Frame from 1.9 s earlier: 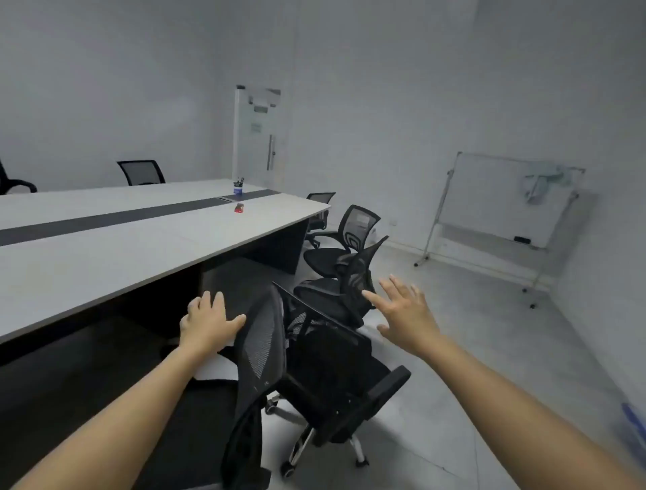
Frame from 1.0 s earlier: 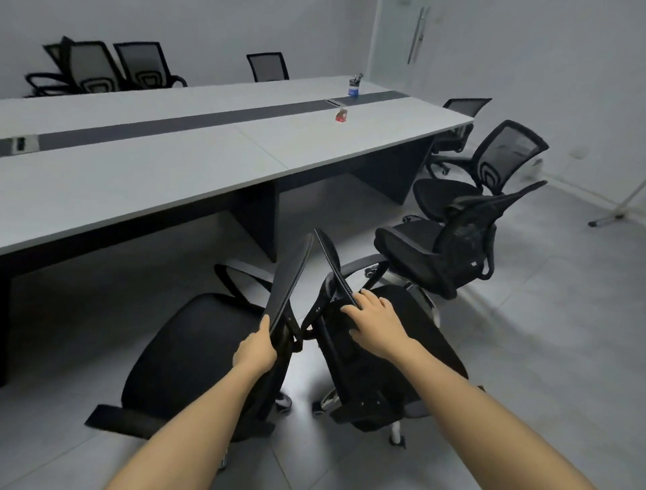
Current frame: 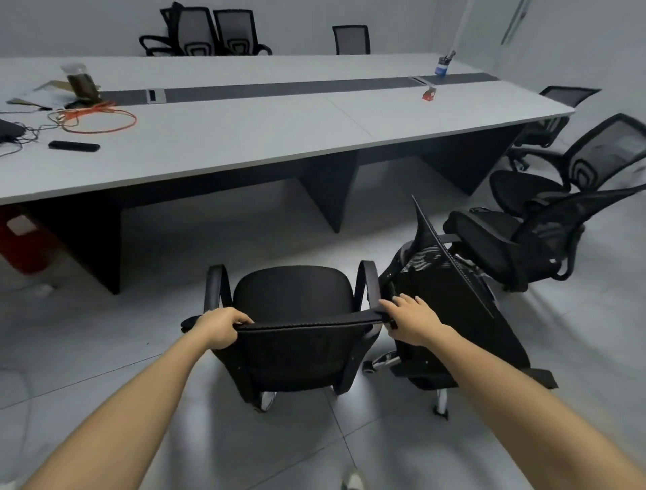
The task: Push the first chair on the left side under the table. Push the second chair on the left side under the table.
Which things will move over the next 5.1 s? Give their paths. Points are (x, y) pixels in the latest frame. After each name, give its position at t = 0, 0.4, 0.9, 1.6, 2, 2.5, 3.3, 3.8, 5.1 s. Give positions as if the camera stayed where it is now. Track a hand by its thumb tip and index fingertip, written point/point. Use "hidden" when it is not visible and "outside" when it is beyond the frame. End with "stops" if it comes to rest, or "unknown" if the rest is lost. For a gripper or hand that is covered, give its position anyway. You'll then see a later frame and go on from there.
black mesh office chair: (296, 328) (289, 354) (278, 335) (199, 282) (178, 261) (169, 244) (157, 237) (160, 237) (203, 226)
left hand: (223, 326)/(255, 320) (191, 380)/(232, 363) (226, 370)/(240, 346) (114, 281)/(130, 279) (84, 247)/(97, 248) (81, 214)/(91, 215) (66, 196)/(78, 199) (74, 196)/(85, 190) (343, 212)/(361, 178)
right hand: (385, 328)/(378, 298) (370, 373)/(359, 356) (359, 304)/(348, 301) (245, 247)/(243, 245) (213, 228)/(208, 226) (198, 199)/(197, 198) (182, 180)/(179, 181) (182, 181)/(180, 166) (448, 285)/(474, 262)

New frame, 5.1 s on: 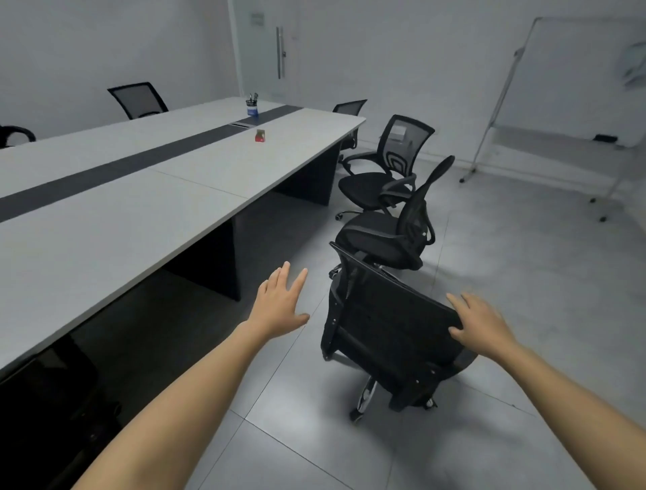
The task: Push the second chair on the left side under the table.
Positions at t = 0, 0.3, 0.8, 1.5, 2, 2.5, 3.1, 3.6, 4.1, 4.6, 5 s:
black mesh office chair: (394, 328) (394, 316) (396, 296) (397, 301) (427, 337) (468, 373) (486, 348) (447, 325) (400, 296) (375, 271) (374, 270)
left hand: (308, 311)/(304, 264) (325, 302)/(323, 260) (357, 274)/(365, 250) (365, 295)/(349, 289) (420, 360)/(398, 353) (503, 412)/(474, 429) (516, 373)/(500, 392) (453, 338)/(444, 357) (400, 311)/(385, 321) (372, 287)/(372, 300) (393, 304)/(385, 310)
right hand: (448, 326)/(448, 290) (434, 324)/(438, 294) (440, 324)/(443, 308) (460, 330)/(451, 316) (503, 331)/(484, 329) (540, 337)/(515, 331) (503, 291)/(486, 295) (452, 267)/(436, 272) (421, 256)/(408, 261) (383, 237)/(374, 244) (388, 244)/(380, 251)

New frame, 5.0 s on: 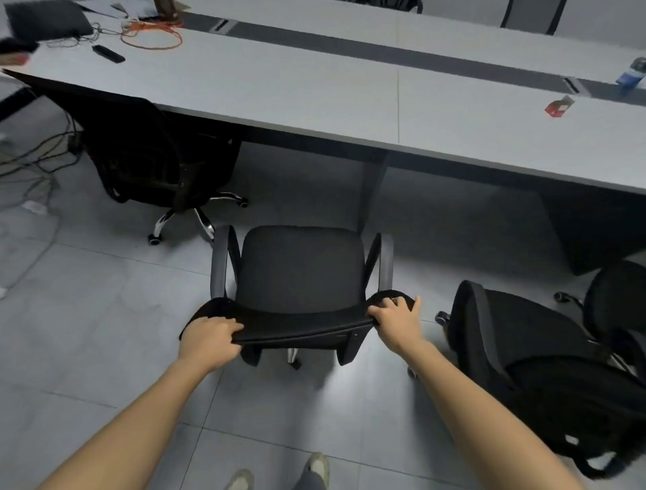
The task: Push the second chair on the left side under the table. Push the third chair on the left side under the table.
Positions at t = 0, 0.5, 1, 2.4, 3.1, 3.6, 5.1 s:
black mesh office chair: (301, 298) (300, 276) (296, 242) (300, 210) (302, 200) (303, 178) (303, 178)
black mesh office chair: (545, 369) (545, 369) (545, 369) (545, 369) (545, 369) (545, 369) (514, 369)
left hand: (243, 333)/(248, 330) (237, 249)/(251, 246) (233, 172)/(246, 174) (253, 121)/(262, 128) (271, 115)/(280, 114) (355, 134)/(372, 127) outside
right hand: (381, 318)/(368, 311) (373, 250)/(365, 248) (346, 196)/(346, 199) (340, 138)/(341, 143) (362, 143)/(369, 128) (470, 235)/(498, 219) outside

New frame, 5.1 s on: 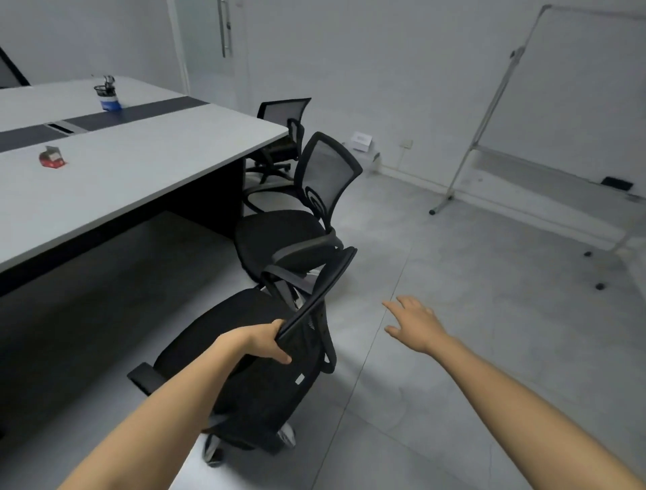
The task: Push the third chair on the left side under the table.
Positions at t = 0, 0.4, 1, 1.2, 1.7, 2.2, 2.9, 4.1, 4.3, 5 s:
black mesh office chair: (252, 364) (289, 346) (323, 397) (331, 420) (343, 404) (265, 380) (157, 330) (54, 300) (48, 305) (158, 251)
left hand: (288, 361)/(282, 323) (264, 350)/(262, 335) (304, 434)/(303, 427) (323, 465)/(319, 449) (368, 415)/(349, 397) (250, 397)/(242, 386) (119, 321)/(120, 319) outside outside (45, 214)/(47, 199)
right hand: (385, 323)/(383, 296) (346, 285)/(331, 267) (372, 320)/(359, 313) (379, 330)/(368, 326) (358, 302)/(349, 305) (294, 295)/(287, 295) (205, 260)/(199, 258) (71, 230)/(74, 230) (67, 233)/(69, 231) (192, 181)/(183, 160)

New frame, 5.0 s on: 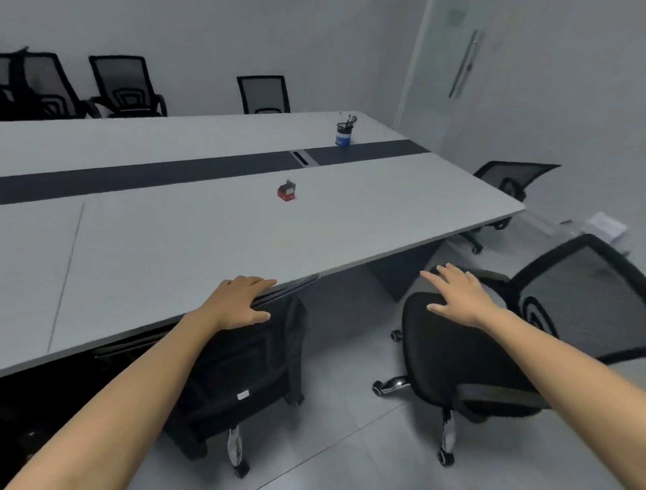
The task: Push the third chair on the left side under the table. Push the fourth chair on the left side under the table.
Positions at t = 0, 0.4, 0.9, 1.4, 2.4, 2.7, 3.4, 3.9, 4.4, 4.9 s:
black mesh office chair: (500, 349) (500, 349) (500, 349) (486, 333) (510, 373) (530, 401) (511, 371) (446, 329) (432, 301) (423, 283)
left hand: (269, 313)/(275, 279) (443, 345)/(441, 309) outside/(636, 374) outside (643, 407)/(621, 383) outside (610, 395)/(589, 388) (466, 336)/(456, 333) (429, 290)/(421, 290) (402, 268)/(393, 265)
right hand: (426, 303)/(422, 266) outside outside outside outside outside (632, 313)/(605, 315) (531, 286)/(512, 283) (502, 256)/(486, 257) (474, 240)/(456, 241)

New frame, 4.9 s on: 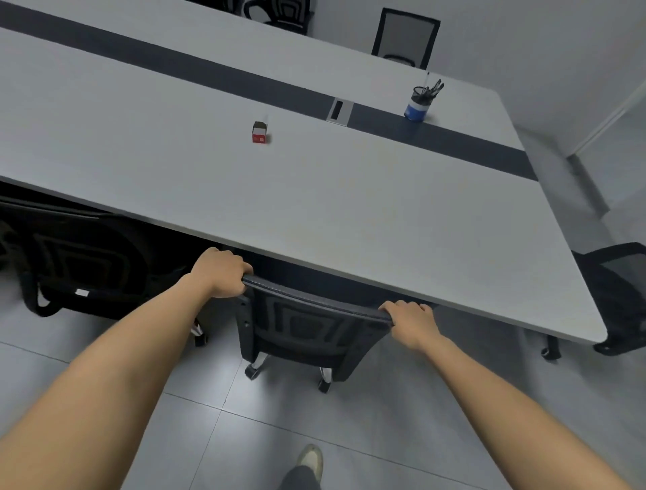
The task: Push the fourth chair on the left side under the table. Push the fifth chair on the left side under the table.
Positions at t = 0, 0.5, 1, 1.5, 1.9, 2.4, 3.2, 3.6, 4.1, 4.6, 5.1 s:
black mesh office chair: (306, 325) (305, 319) (333, 333) (333, 333) hidden hidden hidden hidden hidden hidden hidden
black mesh office chair: (614, 301) (614, 301) (614, 301) (614, 301) (614, 301) (614, 301) (630, 295) (615, 290) (621, 288) (614, 294) (576, 269)
left hand: (243, 282)/(253, 274) (246, 281)/(253, 274) (416, 271)/(412, 259) outside outside outside outside outside outside outside outside
right hand: (399, 321)/(381, 305) (376, 326)/(380, 296) (587, 396)/(619, 358) outside outside outside outside outside outside outside outside

